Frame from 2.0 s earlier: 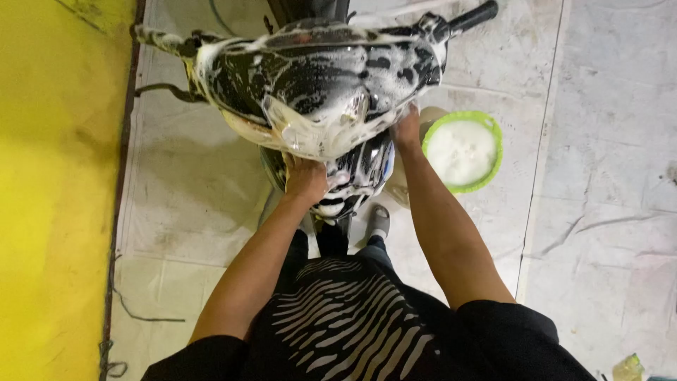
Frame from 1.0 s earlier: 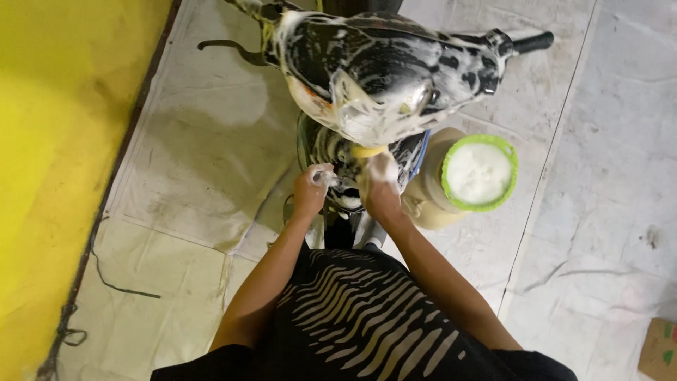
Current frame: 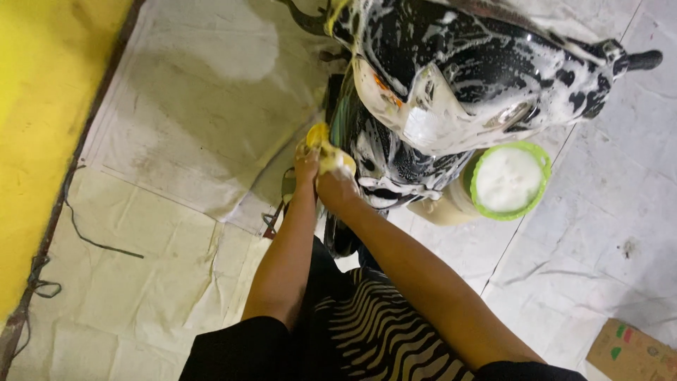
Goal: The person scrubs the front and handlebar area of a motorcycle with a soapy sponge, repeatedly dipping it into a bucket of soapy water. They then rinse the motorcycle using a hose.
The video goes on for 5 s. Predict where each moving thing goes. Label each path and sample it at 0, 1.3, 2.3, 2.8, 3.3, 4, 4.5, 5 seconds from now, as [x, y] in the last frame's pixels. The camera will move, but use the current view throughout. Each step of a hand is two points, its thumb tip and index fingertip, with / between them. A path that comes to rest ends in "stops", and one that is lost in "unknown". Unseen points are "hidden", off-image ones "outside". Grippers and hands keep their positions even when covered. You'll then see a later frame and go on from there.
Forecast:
yellow sponge: [326, 146] [361, 156] [469, 145] [450, 142] [436, 140] [439, 137] [441, 135] [411, 129]
left hand: [318, 150]/[308, 142] [366, 164]/[350, 149] [422, 177]/[422, 175] [443, 177]/[440, 176] [435, 179]/[429, 170] [435, 165]/[441, 160] [395, 115]/[375, 100] [401, 119]/[376, 100]
right hand: [320, 185]/[326, 189] [359, 200]/[359, 192] [466, 164]/[459, 162] [483, 111]/[493, 94] [441, 145]/[439, 140] [469, 135]/[474, 126] [418, 163]/[439, 136] [407, 166]/[403, 138]

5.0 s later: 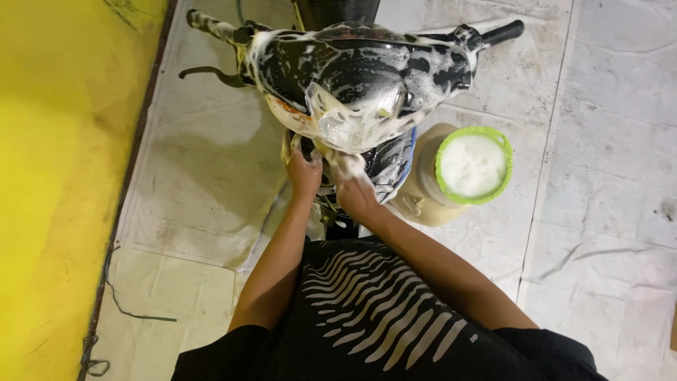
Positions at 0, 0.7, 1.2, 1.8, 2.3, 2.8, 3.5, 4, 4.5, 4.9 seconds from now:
yellow sponge: [336, 156] [368, 160] [358, 171] [401, 161] [351, 222] [338, 216] [391, 142] [279, 129] [291, 168] [335, 199]
left hand: [318, 150]/[298, 141] [347, 162]/[330, 145] [337, 160]/[328, 150] [348, 173]/[320, 153] [335, 176]/[320, 156] [329, 189]/[327, 181] [316, 177]/[321, 177] [281, 158]/[277, 147] [300, 188]/[302, 178] [346, 209]/[338, 204]
right hand: [342, 186]/[333, 165] [373, 170]/[372, 162] [365, 188]/[367, 178] [403, 174]/[401, 173] [344, 230]/[346, 233] [327, 204]/[319, 204] [384, 140]/[392, 139] [282, 150]/[286, 156] [305, 205]/[304, 202] [352, 206]/[361, 206]

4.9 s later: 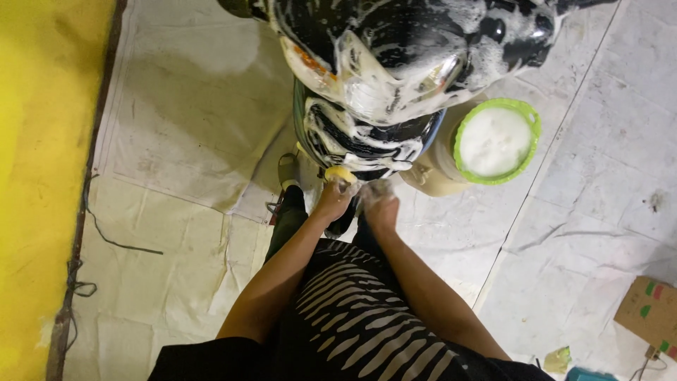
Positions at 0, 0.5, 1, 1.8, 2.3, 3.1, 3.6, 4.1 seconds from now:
yellow sponge: [340, 176] [337, 173] [384, 168] [411, 138] [365, 141] [343, 155] [306, 100] [345, 181]
left hand: [350, 189]/[341, 180] [346, 186]/[338, 178] [374, 181]/[373, 177] [344, 162]/[341, 181] [335, 157]/[325, 150] [327, 176]/[326, 173] [308, 124]/[294, 119] [358, 197]/[349, 187]
right hand: [359, 190]/[369, 191] [359, 192]/[367, 189] [427, 128]/[436, 129] [419, 108]/[429, 105] [366, 139]/[369, 127] [336, 175]/[344, 164] [306, 129]/[302, 111] [357, 199]/[358, 186]

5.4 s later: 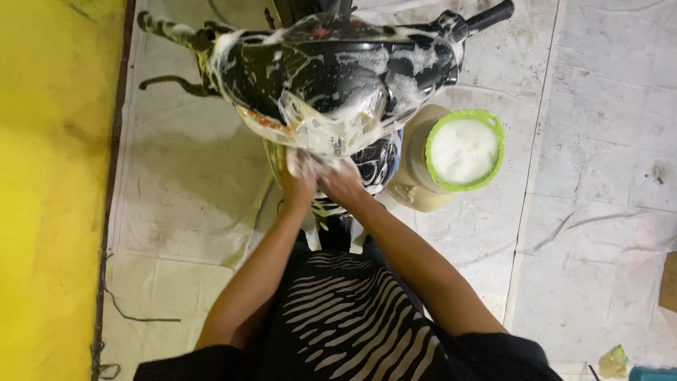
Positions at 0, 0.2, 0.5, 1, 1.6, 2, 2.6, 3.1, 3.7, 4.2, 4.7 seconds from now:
yellow sponge: [323, 162] [352, 163] hidden hidden hidden hidden [396, 152] [357, 175] [332, 170] [309, 173] [343, 153]
left hand: [311, 150]/[298, 135] [349, 186]/[350, 172] [346, 183]/[343, 167] [336, 184]/[319, 161] [330, 185]/[315, 169] [328, 190]/[309, 174] [319, 185]/[299, 191] [313, 183]/[296, 160] [327, 185]/[301, 161] [303, 188]/[301, 170] [304, 184]/[299, 176]
right hand: [318, 169]/[312, 165] [359, 183]/[359, 177] [355, 170]/[359, 162] [357, 152]/[366, 147] [350, 177]/[359, 169] [365, 155]/[378, 142] [380, 174]/[383, 169] [342, 207]/[347, 199] [333, 193]/[346, 184] [310, 187]/[325, 185] [355, 163]/[363, 154]

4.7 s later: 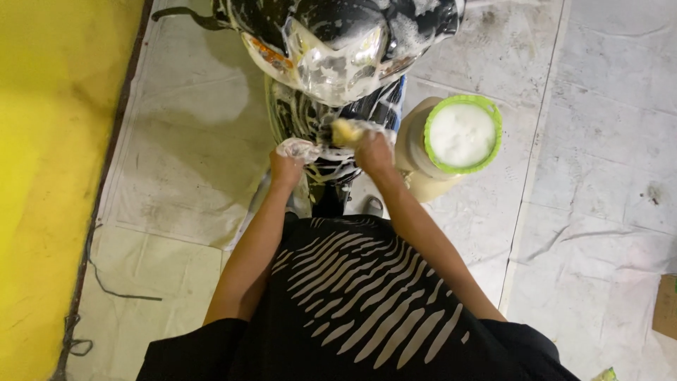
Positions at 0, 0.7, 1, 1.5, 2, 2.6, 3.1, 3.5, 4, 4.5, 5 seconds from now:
yellow sponge: [347, 132] [354, 139] [347, 140] [343, 144] [346, 145] [367, 145] [385, 145] [447, 165] [451, 165] [464, 164] [464, 164]
left hand: [307, 156]/[303, 149] [335, 142]/[329, 137] [330, 147]/[322, 148] [321, 146]/[312, 160] [320, 165]/[314, 160] [322, 164]/[319, 155] [334, 159]/[328, 156] [388, 195]/[386, 195] [420, 189]/[419, 175] [418, 178]/[416, 167] [411, 165]/[408, 149]
right hand: [357, 143]/[366, 134] [356, 159]/[359, 150] [342, 142]/[356, 139] [342, 149]/[356, 145] [347, 144]/[360, 138] [381, 105]/[390, 101] [384, 153]/[389, 139] [452, 164]/[461, 166] [439, 161]/[447, 148] [461, 150]/[467, 149] [513, 155]/[510, 155]

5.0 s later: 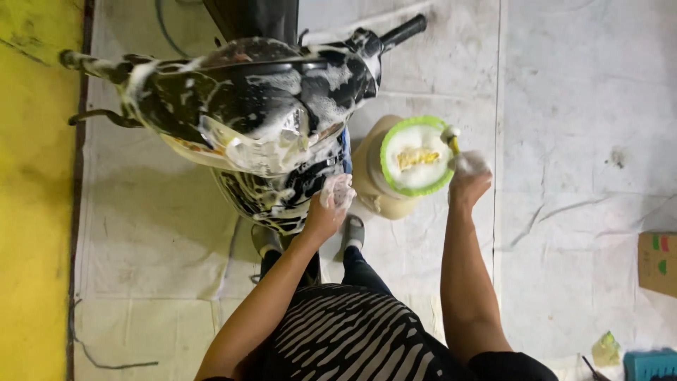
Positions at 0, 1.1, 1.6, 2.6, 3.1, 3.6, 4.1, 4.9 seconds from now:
small yellow-handled brush: [455, 146] [410, 169] [288, 173] [276, 163] [284, 156] [296, 174] [324, 174] [305, 211]
left hand: [354, 194]/[347, 178] [237, 100]/[232, 99] [196, 112]/[199, 115] [196, 115]/[193, 117] [196, 116]/[195, 119] [199, 118]/[198, 119] [201, 118]/[198, 119] [207, 116]/[200, 118]
right hand: [457, 159]/[453, 160] [399, 191]/[411, 172] [303, 173]/[295, 170] [292, 167]/[280, 173] [294, 167]/[279, 161] [318, 169]/[308, 168] [332, 169]/[330, 166] [304, 210]/[305, 215]

